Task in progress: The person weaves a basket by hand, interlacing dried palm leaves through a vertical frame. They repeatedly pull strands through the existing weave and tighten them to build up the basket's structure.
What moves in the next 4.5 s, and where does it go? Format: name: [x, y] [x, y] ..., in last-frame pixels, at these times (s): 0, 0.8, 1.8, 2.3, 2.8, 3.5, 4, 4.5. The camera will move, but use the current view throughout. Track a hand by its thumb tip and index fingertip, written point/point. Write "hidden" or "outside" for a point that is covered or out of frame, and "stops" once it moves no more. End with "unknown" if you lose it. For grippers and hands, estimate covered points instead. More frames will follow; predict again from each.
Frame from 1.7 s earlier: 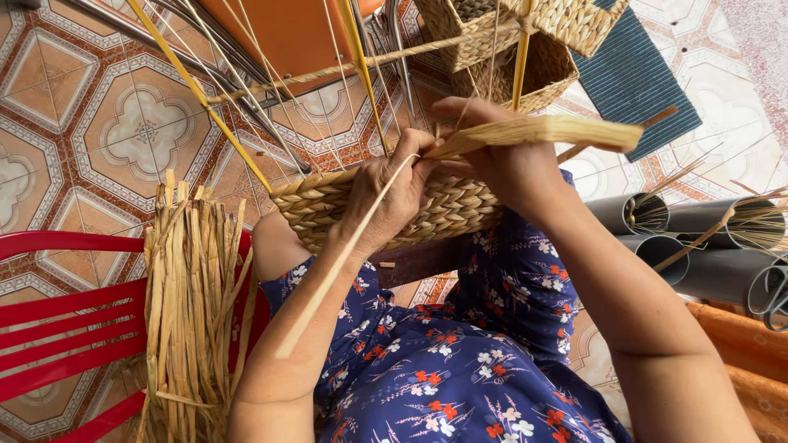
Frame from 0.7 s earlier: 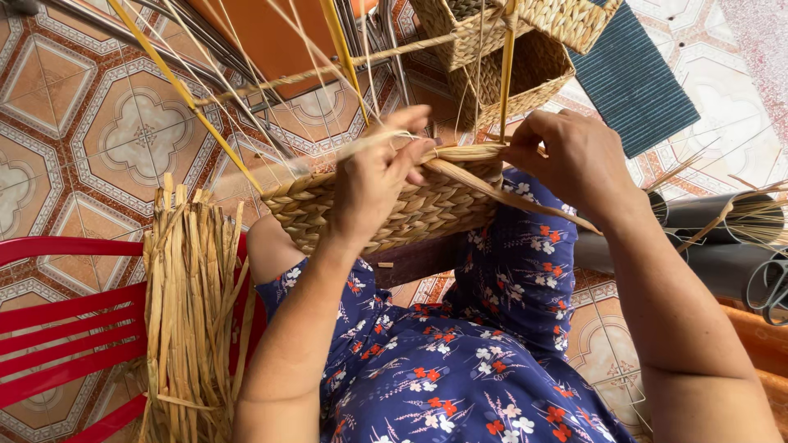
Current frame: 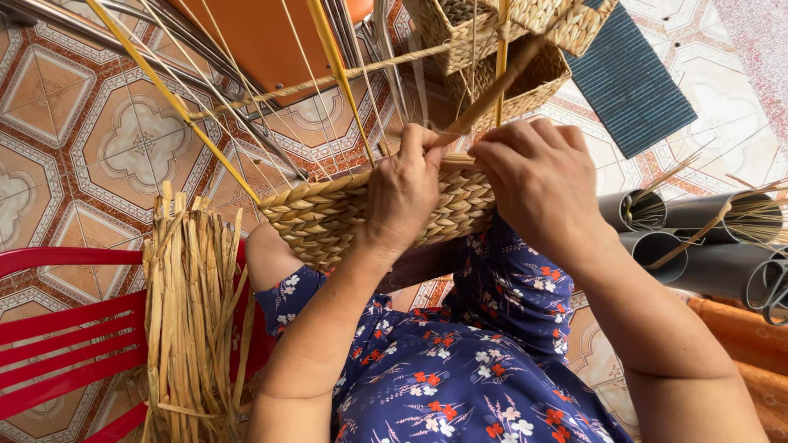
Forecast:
wide pale dried leaf strand: [458, 160] [495, 158] [539, 71] [547, 92] [529, 139] [521, 143] [510, 155] [532, 159]
thin brown dried leaf strand: [499, 86] [517, 137] [490, 153] [507, 176] [534, 183] [507, 116] [486, 64] [531, 106]
left hand: [444, 143]/[435, 141] [456, 135]/[461, 132] [469, 138]/[458, 134] [465, 127]/[464, 128] [486, 132]/[486, 125] [484, 158]/[475, 96] [481, 135]/[474, 137] [490, 118]/[490, 116]
right hand: [472, 157]/[475, 145] [525, 137]/[541, 126] [499, 140]/[492, 113] [566, 105]/[537, 110] [553, 134]/[562, 118] [541, 156]/[552, 150] [504, 111]/[497, 94] [552, 81]/[554, 81]

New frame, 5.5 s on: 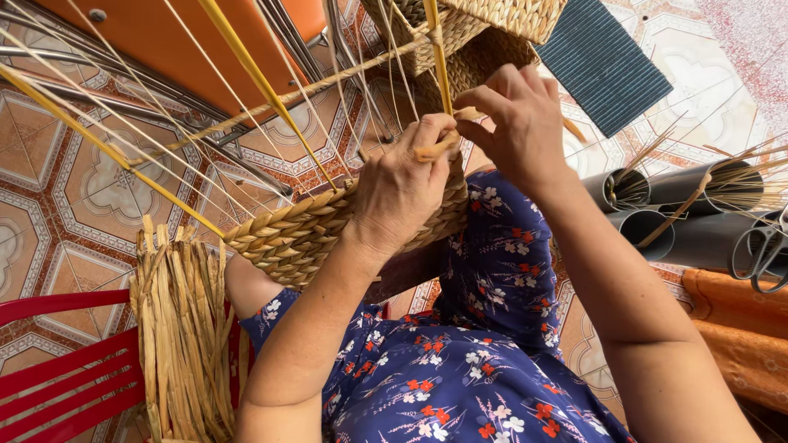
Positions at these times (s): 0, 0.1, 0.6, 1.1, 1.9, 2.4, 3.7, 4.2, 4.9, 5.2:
wide pale dried leaf strand: [470, 116] [482, 88] [388, 102] [401, 100] [407, 279] [398, 300] [407, 270] [394, 284] [405, 294] [346, 335]
thin brown dried leaf strand: [435, 148] [435, 150] [451, 153] [463, 149] [403, 138] [443, 109] hidden [386, 162] [386, 162] hidden
left hand: [450, 146]/[444, 133] [448, 137]/[436, 131] [443, 120]/[423, 113] [443, 169]/[413, 154] [375, 294]/[390, 298] [438, 151]/[434, 143] [413, 159]/[408, 156] [361, 186]/[360, 176] [365, 250]/[337, 211] [408, 194]/[411, 151]
right hand: [456, 123]/[462, 106] [456, 126]/[459, 108] [456, 165]/[446, 123] [458, 148]/[447, 127] [437, 145]/[433, 132] [450, 132]/[453, 128] [355, 277]/[353, 265] [348, 306]/[344, 288] [444, 133]/[449, 126] [446, 122]/[443, 119]

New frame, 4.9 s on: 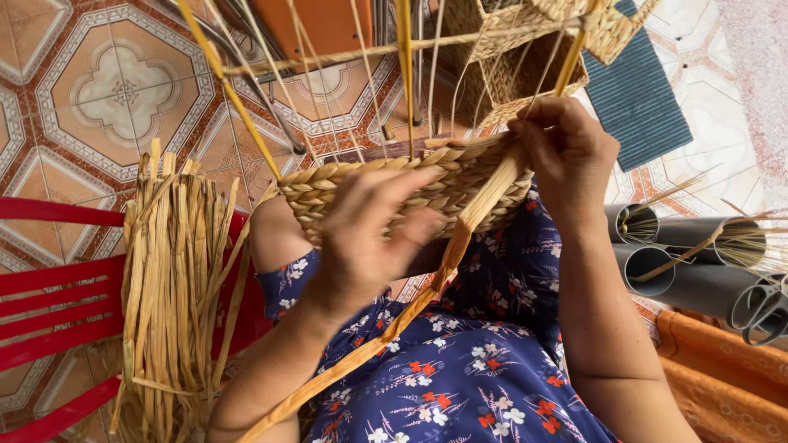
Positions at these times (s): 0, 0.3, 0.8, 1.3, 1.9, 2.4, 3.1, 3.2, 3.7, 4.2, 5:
partly woven basket on yellow frame: [404, 194] [399, 196] [405, 200] [403, 207] [407, 204] [416, 206] [412, 200] [414, 202] [404, 204] [400, 208] [425, 196]
wide pale dried leaf strand: [441, 277] [388, 306] [401, 236] [499, 242] [298, 206] [265, 199] [318, 229] [321, 225] [303, 236] [308, 257] [375, 224]
thin brown dried leaf strand: [441, 143] hidden hidden hidden hidden hidden hidden hidden [482, 108] [450, 146] [453, 140]
left hand: [436, 223]/[419, 176] [477, 175]/[496, 131] [425, 143]/[454, 151] [494, 136]/[504, 136] [418, 165]/[386, 108] [441, 172]/[428, 123] [463, 157]/[462, 149] [457, 161]/[461, 156] [471, 123]/[471, 113] [433, 152]/[420, 150] [123, 245]/[111, 241]
right hand: [519, 122]/[528, 116] [535, 110]/[532, 106] [497, 133]/[502, 126] [502, 125]/[503, 121] [481, 138]/[483, 126] [492, 146]/[486, 124] [517, 138]/[516, 121] [492, 160]/[488, 133] [486, 124]/[489, 119] [469, 140]/[473, 128] [564, 138]/[557, 147]

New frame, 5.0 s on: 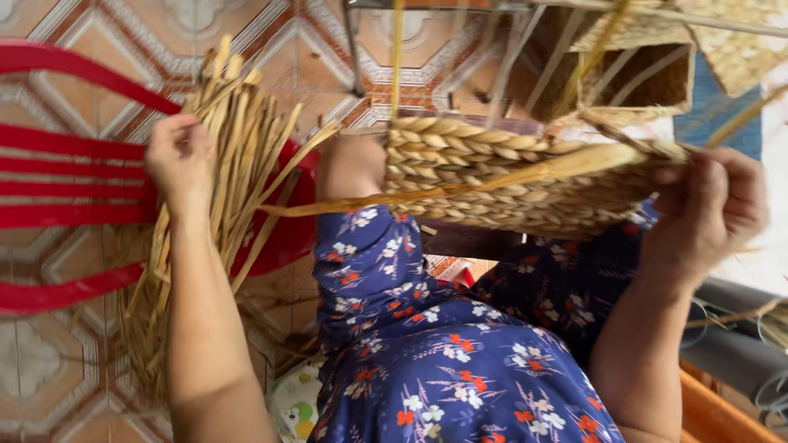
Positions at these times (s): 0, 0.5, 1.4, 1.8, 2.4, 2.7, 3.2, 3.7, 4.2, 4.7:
partly woven basket on yellow frame: [523, 176] [518, 174] [550, 173] [529, 185] [525, 186] [524, 183] [527, 182] [524, 183] [516, 191] [513, 188]
wide pale dried leaf strand: [456, 188] [472, 188] [571, 178] [418, 205] [384, 226] [408, 224] [397, 184] [537, 156] [363, 217] [528, 173]
tapered golden dried leaf strand: hidden [210, 175] [398, 191] [420, 154] [418, 154] [416, 164] [401, 169] [562, 110] [481, 175] [484, 197]
left hand: [201, 126]/[191, 117] [236, 151]/[231, 151] [563, 229]/[588, 203] [627, 147]/[633, 135] [598, 160]/[614, 134] [557, 176]/[614, 135] [572, 139]/[563, 136] [574, 117]/[588, 100] [638, 116]/[629, 116] [453, 138]/[509, 173]
right hand: [713, 163]/[697, 171] [710, 158]/[695, 163] [611, 212]/[608, 207] [641, 158]/[655, 153] [635, 177]/[652, 178] [645, 113]/[657, 116] [601, 145]/[612, 129] [596, 148]/[613, 127] [624, 139]/[631, 122] [603, 123]/[603, 112]

